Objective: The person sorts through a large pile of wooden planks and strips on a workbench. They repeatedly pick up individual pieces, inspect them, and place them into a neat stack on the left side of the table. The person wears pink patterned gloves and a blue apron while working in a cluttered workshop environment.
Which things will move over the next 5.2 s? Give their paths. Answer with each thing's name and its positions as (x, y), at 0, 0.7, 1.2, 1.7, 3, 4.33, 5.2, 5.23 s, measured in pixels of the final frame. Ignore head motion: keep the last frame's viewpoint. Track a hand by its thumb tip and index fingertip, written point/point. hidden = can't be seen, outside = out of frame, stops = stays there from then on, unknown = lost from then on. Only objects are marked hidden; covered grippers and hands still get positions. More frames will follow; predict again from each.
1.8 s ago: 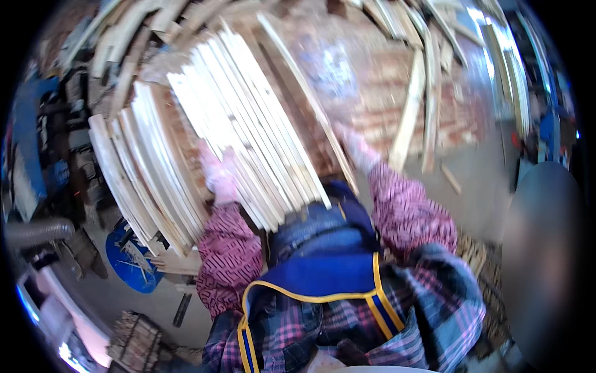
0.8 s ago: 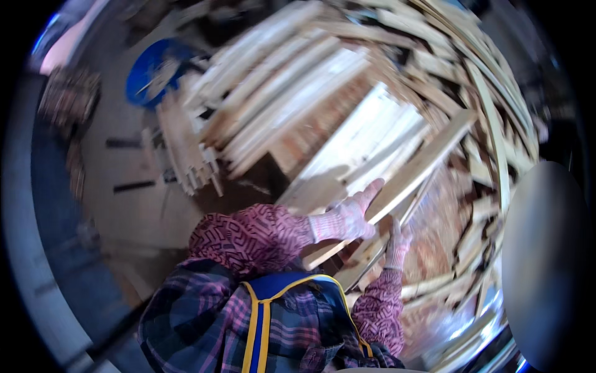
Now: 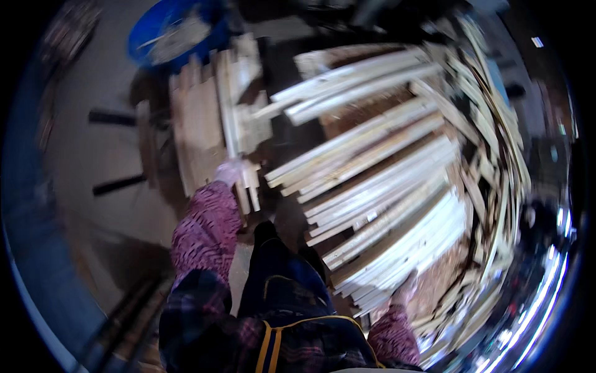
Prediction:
pale wooden slat: hidden (502, 237) (484, 240) (440, 246) (431, 252) (431, 252) hidden hidden
tan wooden plank: hidden (487, 271) (487, 271) (475, 282) (433, 216) hidden hidden hidden
pale wooden plank: hidden hidden (489, 237) (489, 237) (433, 280) (411, 188) hidden hidden
pale wooden plank: hidden hidden hidden hidden hidden (420, 285) (424, 174) (413, 149)
left hand: (242, 168)/(239, 158) (387, 207)/(379, 183) (450, 261)/(451, 245) (409, 271)/(428, 250) (388, 243)/(388, 218) (360, 237)/(364, 212) (385, 217)/(398, 183) (369, 196)/(382, 162)
right hand: (415, 269)/(410, 268) (408, 276)/(400, 272) (457, 274)/(459, 269) (454, 283)/(453, 278) (405, 313)/(408, 311) (394, 304)/(394, 295) (404, 282)/(423, 267) (409, 286)/(424, 274)

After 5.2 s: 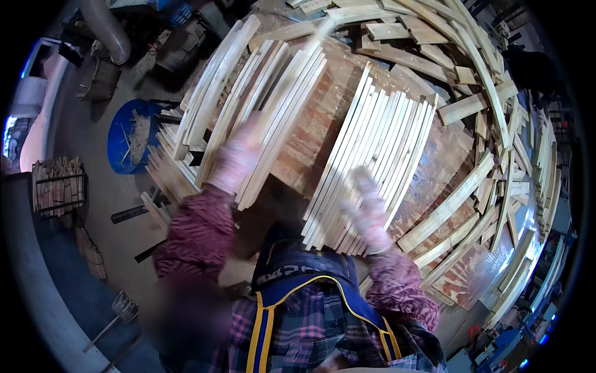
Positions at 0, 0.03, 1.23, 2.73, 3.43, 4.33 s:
pale wooden plank: (279, 98) (257, 92) hidden hidden hidden hidden
curved pale plank: (449, 203) (449, 203) (431, 205) hidden hidden hidden
wide stack of pale slats: (371, 168) (371, 168) (371, 168) (417, 183) (384, 206) (386, 205)
left hand: (271, 155)/(267, 123) (249, 150)/(245, 121) (296, 146)/(295, 123) (373, 161)/(370, 139) (338, 260)/(344, 240) (352, 268)/(351, 257)
right hand: (336, 197)/(350, 170) (357, 198)/(370, 175) (400, 237)/(402, 230) (432, 228)/(442, 213) (409, 253)/(423, 241) (398, 241)/(402, 230)

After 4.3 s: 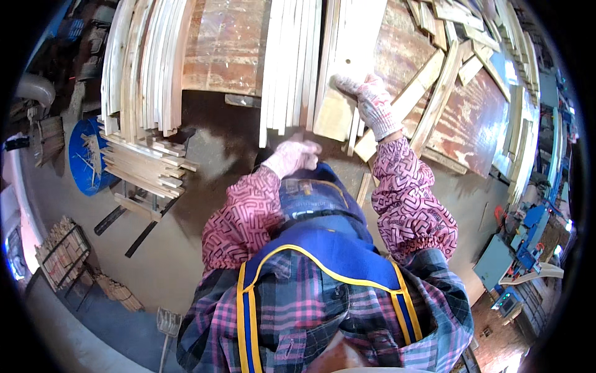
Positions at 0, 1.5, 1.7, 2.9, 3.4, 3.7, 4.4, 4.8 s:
wide stack of pale slats: (317, 61) (319, 42) stops
small bunch of pale slats: hidden (230, 27) (201, 35) (197, 33) (209, 32) (208, 27) (155, 43) (254, 30)
bundle of straight wooden slats: (166, 61) (166, 61) (166, 61) (182, 51) (194, 48) (194, 35) (138, 98) (160, 93)
left hand: (315, 149)/(313, 141) (204, 91)/(193, 76) (131, 114)/(121, 113) (158, 124)/(177, 129) (173, 116)/(191, 117) (210, 62)/(177, 62) (137, 137)/(145, 119) (139, 125)/(156, 95)
right hand: (341, 83)/(342, 72) (235, 90)/(260, 61) (211, 90)/(236, 56) (210, 85)/(229, 59) (224, 86)/(232, 68) (229, 82)/(233, 70) (171, 105)/(200, 75) (195, 98)/(206, 80)

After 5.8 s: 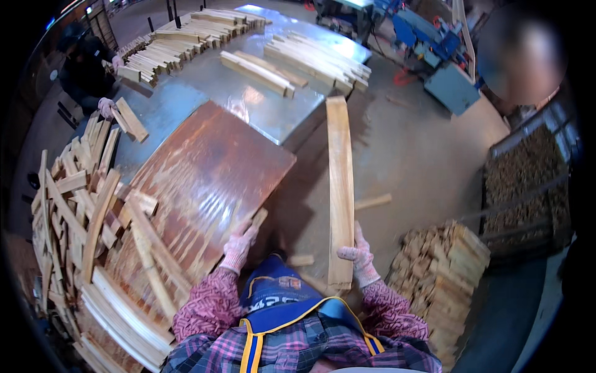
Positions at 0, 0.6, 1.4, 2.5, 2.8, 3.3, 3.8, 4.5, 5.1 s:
bundle of straight wooden slats: (340, 191) (341, 65) (325, 57) stops
long tan plank: (158, 244) (158, 244) (158, 244) (151, 275) (176, 271) (376, 333) hidden hidden hidden
orange-brown plank: (98, 222) (98, 222) (98, 222) (98, 222) (98, 222) (98, 222) (98, 222) (145, 237) (147, 279)
curved tan plank: hidden hidden hidden hidden hidden hidden (79, 222) (79, 222) (154, 267)
left hand: (256, 227)/(255, 221) (281, 161)/(272, 162) (293, 190)/(280, 191) (158, 348)/(148, 344) (174, 346)/(168, 333) (204, 354)/(203, 340) (160, 345)/(149, 335) (128, 323)/(119, 317) (130, 322)/(119, 313)
right hand: (340, 250)/(353, 221) (356, 88)/(364, 70) (285, 134)/(279, 121) (157, 295)/(163, 265) (186, 294)/(198, 274) (371, 339)/(385, 339) (226, 282)/(231, 275) (164, 282)/(169, 266) (207, 300)/(224, 288)

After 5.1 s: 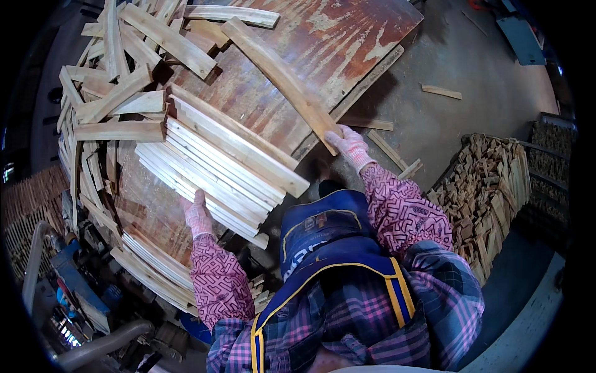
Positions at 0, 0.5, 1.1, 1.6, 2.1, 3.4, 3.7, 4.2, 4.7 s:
wide stack of pale slats: (210, 173) (233, 140) (204, 146) stops
light tan plank: hidden (138, 96) (138, 96) (128, 85) (126, 105) (141, 256) stops
pale wooden plank: hidden hidden hidden hidden hidden (140, 243) (137, 270) (137, 281) (125, 278)
tan wooden slat: hidden hidden hidden hidden hidden (171, 222) (174, 218) (183, 206) (155, 223)
wide pale plank: hidden hidden hidden hidden hidden hidden hidden (105, 164) (92, 168)
left hand: (203, 192)/(184, 185) (220, 160)/(196, 162) (200, 269)/(183, 268) (168, 229)/(152, 227) (152, 122)/(156, 115) (191, 232)/(176, 231) (185, 257)/(185, 244) (189, 283)/(176, 289) (177, 233)/(156, 238)
right hand: (327, 136)/(340, 126) (359, 130)/(359, 134) (193, 204)/(193, 184) (163, 127)/(160, 88) (163, 131)/(165, 92) (204, 241)/(205, 225) (213, 227)/(215, 224) (228, 233)/(231, 225) (141, 155)/(125, 135)

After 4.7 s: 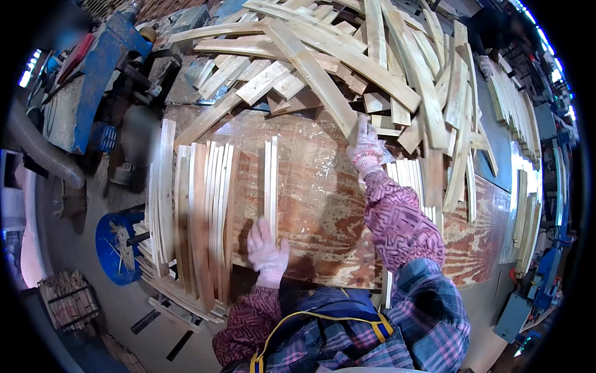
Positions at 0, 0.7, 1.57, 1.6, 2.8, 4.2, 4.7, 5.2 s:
wide pale plank: (312, 79) (271, 157) (202, 231) (202, 231) hidden hidden hidden hidden
light wooden plank: (349, 58) (290, 60) (335, 191) (335, 192) (201, 209) hidden hidden hidden
tan wooden plank: hidden hidden hidden hidden (345, 233) (267, 249) (194, 278) (152, 311)
reddish-brown plank: hidden hidden hidden hidden hidden (297, 149) (218, 301) (193, 318)
left hand: (283, 238)/(261, 216) (280, 250)/(276, 235) (329, 233)/(323, 212) (332, 228)/(329, 211) (211, 259)/(180, 242) (264, 276)/(257, 247) (221, 331)/(242, 307) (198, 344)/(193, 327)
right hand: (344, 150)/(359, 120) (342, 95)/(345, 90) (383, 227)/(392, 221) (391, 219)/(403, 210) (350, 237)/(320, 228) (367, 210)/(373, 170) (216, 288)/(202, 277) (200, 330)/(186, 313)

